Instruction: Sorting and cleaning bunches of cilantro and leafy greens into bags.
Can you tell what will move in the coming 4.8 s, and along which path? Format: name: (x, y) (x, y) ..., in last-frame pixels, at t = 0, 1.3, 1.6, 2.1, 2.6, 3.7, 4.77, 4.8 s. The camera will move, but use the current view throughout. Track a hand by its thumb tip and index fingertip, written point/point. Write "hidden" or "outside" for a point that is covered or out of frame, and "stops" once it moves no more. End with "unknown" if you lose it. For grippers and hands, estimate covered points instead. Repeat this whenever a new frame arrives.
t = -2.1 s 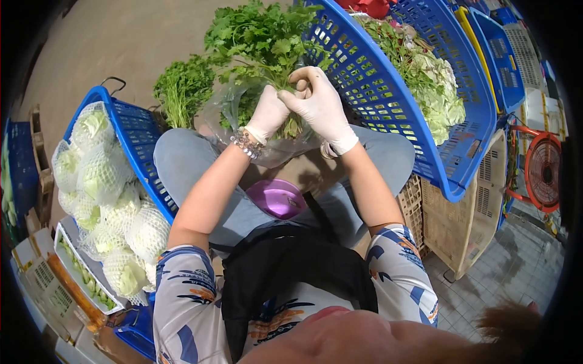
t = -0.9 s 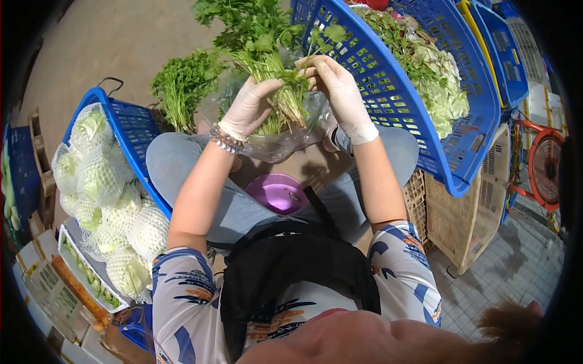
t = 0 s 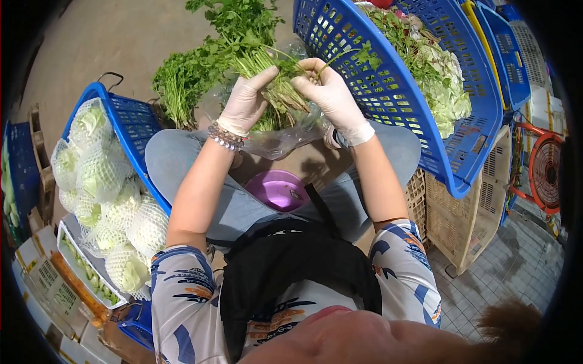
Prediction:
cilantro bunch: (255, 59) (250, 58) (247, 57) (246, 58) (244, 56) (212, 57) (238, 60) (238, 61)
cilantro sprig: (339, 56) (322, 49) (335, 55) (289, 90) (295, 65) (330, 25) hidden hidden
left hand: (272, 69)/(274, 59) (269, 64)/(274, 59) (262, 61)/(267, 58) (269, 70)/(271, 66) (267, 64)/(270, 60) (219, 57)/(230, 51) (243, 66)/(254, 56) (244, 66)/(255, 56)
right hand: (295, 80)/(296, 69) (299, 76)/(300, 73) (299, 74)/(298, 73) (283, 90)/(285, 79) (282, 87)/(287, 82) (374, 65)/(360, 64) (288, 75)/(288, 77) (286, 78)/(286, 78)

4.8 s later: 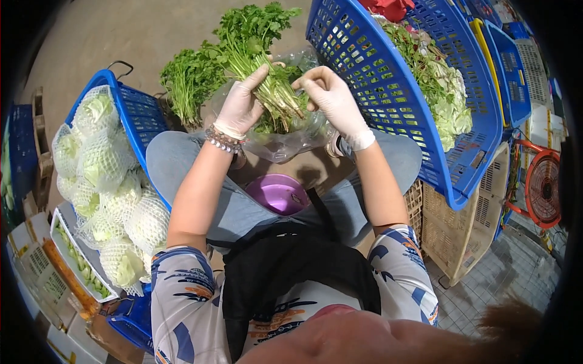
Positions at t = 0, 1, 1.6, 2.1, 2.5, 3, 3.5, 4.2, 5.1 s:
cilantro bunch: (255, 62) (272, 64) (260, 68) (260, 64) (270, 67) (275, 66) (302, 57) (296, 62) (337, 39)
small cilantro bunch: hidden hidden hidden hidden hidden hidden (266, 73) (264, 69) (267, 112)
left hand: (261, 68)/(272, 59) (288, 81)/(295, 69) (273, 71)/(285, 81) (267, 70)/(281, 71) (286, 84)/(297, 73) (281, 92)/(290, 84) (290, 91)/(289, 74) (286, 84)/(288, 77) (279, 109)/(258, 96)
right hand: (302, 83)/(301, 83) (319, 75)/(316, 67) (328, 88)/(324, 89) (426, 61)/(411, 40) (295, 97)/(303, 74) (309, 84)/(307, 76) (324, 75)/(315, 70) (300, 86)/(297, 78) (344, 72)/(336, 74)

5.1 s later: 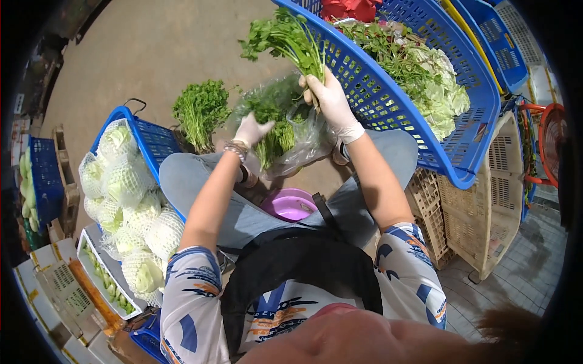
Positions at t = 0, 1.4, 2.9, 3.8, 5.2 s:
cilantro bunch: (299, 47) (240, 80) (223, 85) (238, 82) (251, 80)
left hand: (276, 123)/(257, 116) (248, 72)/(259, 62) (219, 75)/(224, 70) (236, 72)/(242, 67) (252, 70)/(272, 65)
right hand: (312, 75)/(308, 79) (300, 68)/(295, 72) (332, 59)/(330, 62) (284, 84)/(285, 85) (277, 87)/(282, 83)

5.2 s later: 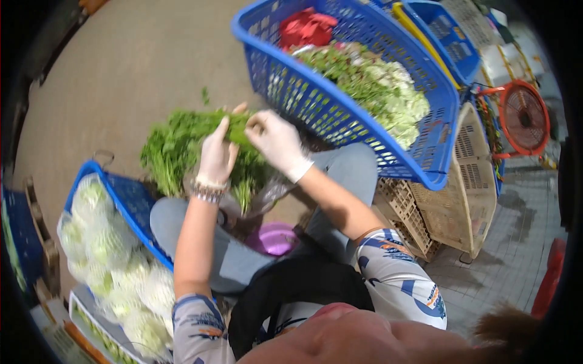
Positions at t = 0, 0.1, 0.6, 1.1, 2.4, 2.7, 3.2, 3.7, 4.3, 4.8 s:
cilantro bunch: (223, 127) (217, 129) (211, 124) (186, 127) (191, 122) (202, 122) (217, 123) (227, 127) (233, 125) (233, 130)
left hand: (224, 117)/(242, 109) (222, 119)/(237, 110) (202, 117)/(217, 106) (178, 121)/(191, 107) (185, 118)/(201, 105) (210, 119)/(224, 109) (223, 137)/(230, 103) (234, 139)/(244, 111) (238, 142)/(242, 141) (236, 138)/(239, 139)
right hand: (249, 132)/(254, 126) (246, 132)/(250, 128) (256, 123)/(255, 123) (318, 98)/(319, 96) (329, 106)/(311, 103) (285, 110)/(278, 101) (264, 142)/(262, 141) (255, 139)/(248, 133) (261, 132)/(263, 124) (259, 131)/(259, 133)

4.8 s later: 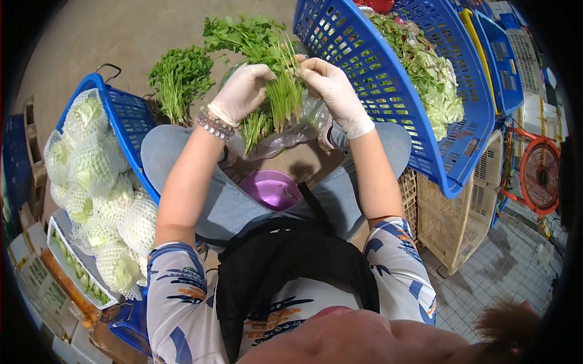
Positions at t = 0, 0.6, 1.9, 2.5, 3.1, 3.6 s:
cilantro bunch: (271, 60) (271, 60) (264, 49) (280, 48) (272, 46) (275, 58)
left hand: (273, 71)/(275, 72) (275, 64)/(281, 67) (284, 61)/(293, 58) (294, 79)/(297, 72) (293, 72)/(295, 59) (284, 56)/(300, 59)
right hand: (301, 71)/(299, 73) (295, 79)/(300, 70) (332, 62)/(322, 53) (296, 80)/(298, 77) (315, 83)/(315, 83) (306, 75)/(306, 71)

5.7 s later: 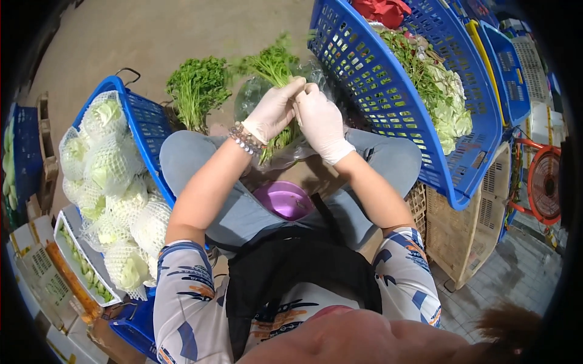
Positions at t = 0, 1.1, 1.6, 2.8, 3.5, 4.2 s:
cilantro bunch: (279, 73) (306, 82) (307, 81) (295, 81) (300, 78) (296, 75)
left hand: (300, 82)/(309, 83) (305, 90)/(317, 105) (297, 85)/(311, 99) (293, 93)/(310, 99) (290, 89)/(310, 95) (294, 93)/(307, 100)
right hand: (299, 104)/(301, 93) (320, 81)/(309, 64) (323, 84)/(317, 75) (314, 93)/(309, 90) (315, 91)/(315, 91) (358, 69)/(349, 63)

